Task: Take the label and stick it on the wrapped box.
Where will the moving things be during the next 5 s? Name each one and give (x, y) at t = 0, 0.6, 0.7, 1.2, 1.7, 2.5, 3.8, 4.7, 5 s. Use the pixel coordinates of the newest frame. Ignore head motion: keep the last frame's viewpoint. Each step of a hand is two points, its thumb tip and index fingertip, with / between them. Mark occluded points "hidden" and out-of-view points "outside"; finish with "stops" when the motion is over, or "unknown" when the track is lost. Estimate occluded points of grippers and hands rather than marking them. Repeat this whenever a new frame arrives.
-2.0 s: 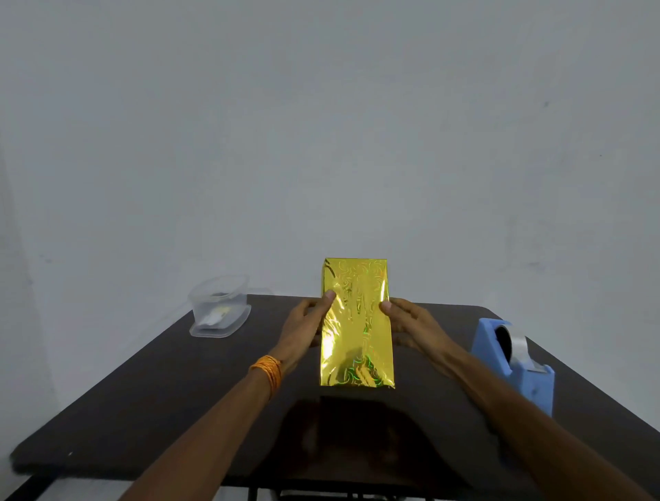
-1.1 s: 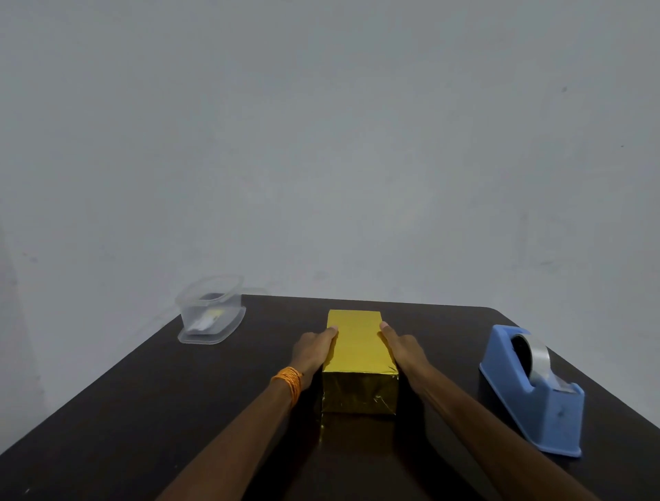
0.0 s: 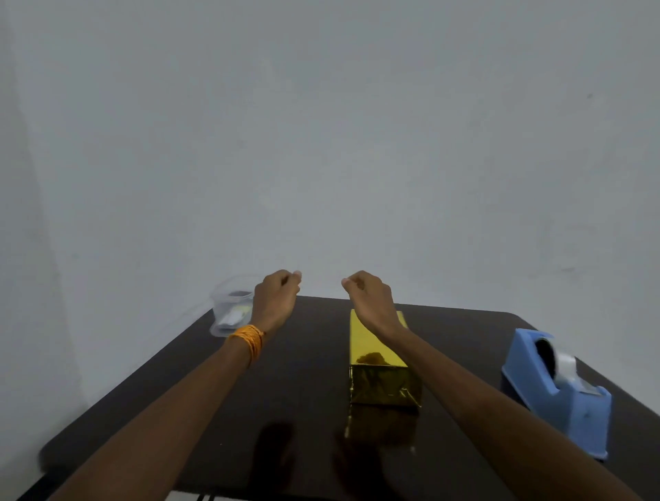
clear plastic container: (233, 304) (233, 304) (238, 301) (237, 299) (242, 342) (236, 346) stops
white printed gift label: hidden (225, 316) (225, 316) (224, 313) (230, 361) hidden (316, 287) (331, 289) (330, 291)
white backing paper scrap: hidden hidden hidden hidden hidden hidden (318, 296) (334, 298) (335, 302)
left hand: (296, 271)/(298, 289) (197, 285)/(192, 285) (207, 285)/(200, 288) (220, 294)/(211, 293) (225, 330)/(218, 332) (182, 287)/(190, 292) (313, 273)/(315, 274) (322, 271)/(333, 280) (319, 281)/(323, 282)
right hand: (347, 278)/(345, 283) (249, 280)/(254, 283) (248, 281)/(253, 288) (252, 296)/(251, 302) (266, 330)/(272, 341) (228, 374)/(233, 350) (319, 280)/(314, 278) (328, 277)/(329, 280) (328, 284)/(324, 282)

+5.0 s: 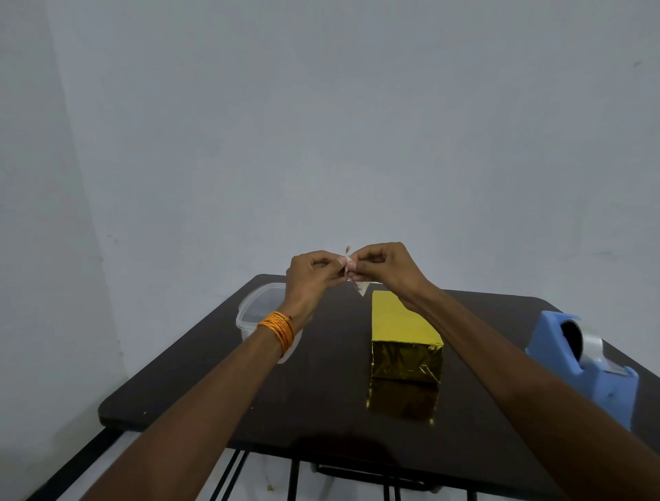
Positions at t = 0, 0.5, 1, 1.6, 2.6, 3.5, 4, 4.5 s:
white printed gift label: (353, 270) (354, 275) (354, 266) (420, 259) (375, 272) (385, 295) (404, 260) (401, 271)
white backing paper scrap: (358, 280) (359, 286) (339, 274) (326, 307) (348, 351) stops
left hand: (342, 261)/(345, 262) (346, 266)/(349, 267) (328, 262)/(330, 265) (317, 296)/(317, 296) (351, 255)/(361, 283) (385, 271)/(389, 271) (386, 275)/(380, 267) (379, 282)/(375, 261)
right hand: (351, 263)/(346, 262) (350, 267)/(347, 269) (370, 268)/(364, 273) (431, 259)/(423, 260) (400, 264)/(393, 266) (394, 270)/(398, 272) (425, 250)/(426, 254) (420, 270)/(424, 271)

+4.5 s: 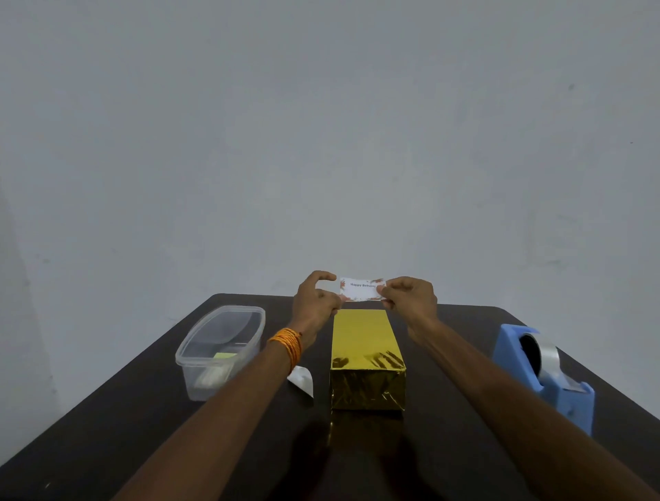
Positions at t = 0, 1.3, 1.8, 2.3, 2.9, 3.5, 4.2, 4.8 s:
white printed gift label: (362, 289) (356, 314) (357, 315) stops
left hand: (338, 303)/(334, 280) (337, 315)/(340, 307) (344, 317)/(332, 303) (344, 310)/(335, 303) (344, 311)/(335, 318) (346, 311)/(338, 320) (343, 319)/(339, 322) (342, 315)/(339, 295)
right hand: (381, 288)/(385, 289) (371, 313)/(375, 313) (370, 315)/(377, 312) (372, 307)/(388, 306) (363, 310)/(384, 316) (362, 316)/(383, 320) (371, 323)/(372, 329) (372, 317)/(381, 322)

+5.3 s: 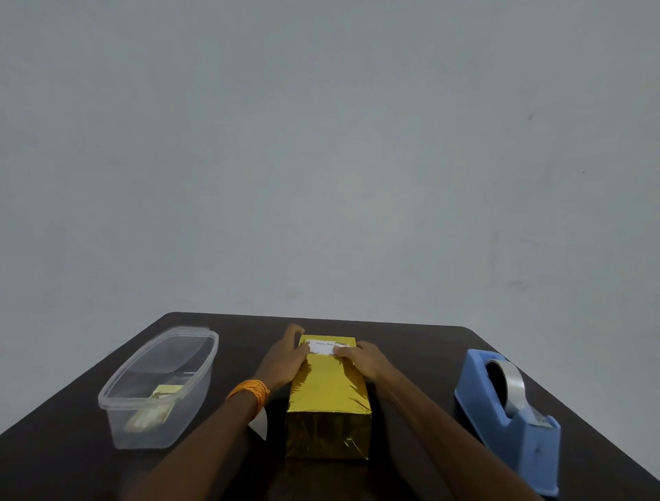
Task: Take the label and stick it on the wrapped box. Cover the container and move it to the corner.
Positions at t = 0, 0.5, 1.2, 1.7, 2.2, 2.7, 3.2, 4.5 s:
clear plastic lid: (166, 355) (166, 355) (166, 355) (166, 355) (179, 339) (192, 282) (171, 352) (174, 357)
left hand: (306, 341)/(305, 332) (306, 342)/(301, 337) (229, 286)/(225, 278) (131, 318)/(126, 332) (156, 329)/(154, 339) (143, 274)/(154, 281) (134, 348)/(144, 336) (136, 352)/(144, 346)
right hand: (336, 349)/(344, 352) (350, 352)/(343, 363) (308, 298)/(307, 300) (204, 305)/(218, 327) (202, 297)/(217, 332) (229, 266)/(217, 284) (197, 355)/(210, 355) (212, 346)/(206, 357)

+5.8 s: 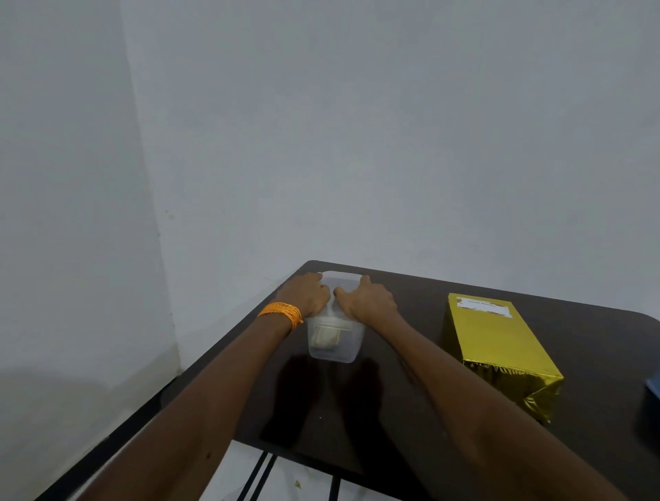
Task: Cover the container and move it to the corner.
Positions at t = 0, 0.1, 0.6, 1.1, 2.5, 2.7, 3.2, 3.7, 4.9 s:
clear plastic container: (336, 324) (336, 324) (337, 323) (337, 322) (332, 311) (329, 310) (317, 289) (322, 270) (320, 270)
clear plastic lid: (338, 295) (338, 296) (338, 295) (338, 295) (333, 288) (331, 287) (318, 269) (324, 254) (323, 253)
left hand: (322, 284)/(317, 271) (322, 284)/(318, 272) (314, 282)/(321, 277) (317, 279)/(323, 274) (308, 273)/(322, 294) (315, 311)/(307, 302) (308, 299)/(299, 287) (316, 284)/(306, 270) (440, 277)/(436, 267)
right hand: (337, 286)/(366, 281) (337, 287)/(363, 283) (373, 292)/(366, 287) (374, 290)/(365, 292) (353, 280)/(354, 300) (328, 312)/(337, 310) (316, 301)/(325, 291) (323, 281)/(331, 274) (472, 286)/(482, 273)

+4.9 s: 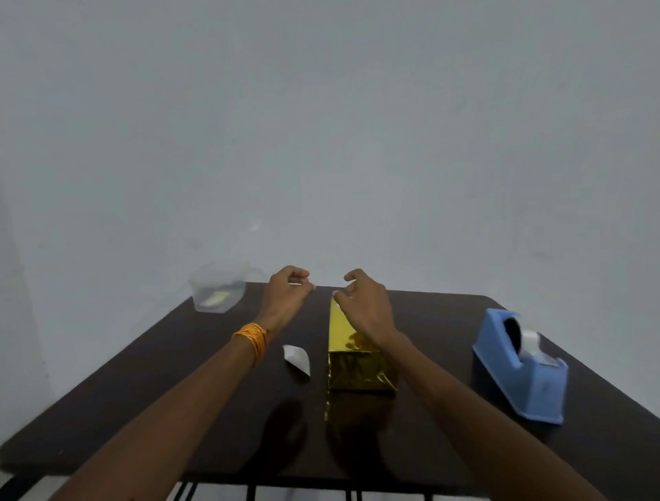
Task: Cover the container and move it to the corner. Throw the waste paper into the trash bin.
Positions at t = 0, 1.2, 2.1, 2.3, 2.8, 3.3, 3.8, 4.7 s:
gold foil wrapped box: (359, 346) (359, 346) (359, 346) (359, 346) (359, 346) (358, 327) (347, 299) (345, 285)
white printed gift label: (357, 304) (357, 304) (357, 304) (357, 304) (357, 304) (356, 296) (346, 275) (344, 264)
blue tape dispenser: (521, 364) (527, 354) (551, 343) (545, 341) stops
left hand: (311, 283)/(309, 274) (528, 352)/(518, 355) (537, 341)/(520, 333) (497, 316)/(493, 311) (360, 299)/(357, 293) (346, 313)/(336, 316) (339, 289)/(333, 292) (337, 286)/(331, 281)
right hand: (335, 288)/(345, 276) (524, 358)/(542, 364) (553, 356)/(586, 333) (549, 328)/(576, 307) (398, 309)/(409, 294) (367, 314)/(371, 314) (356, 291)/(361, 288) (351, 285)/(361, 290)

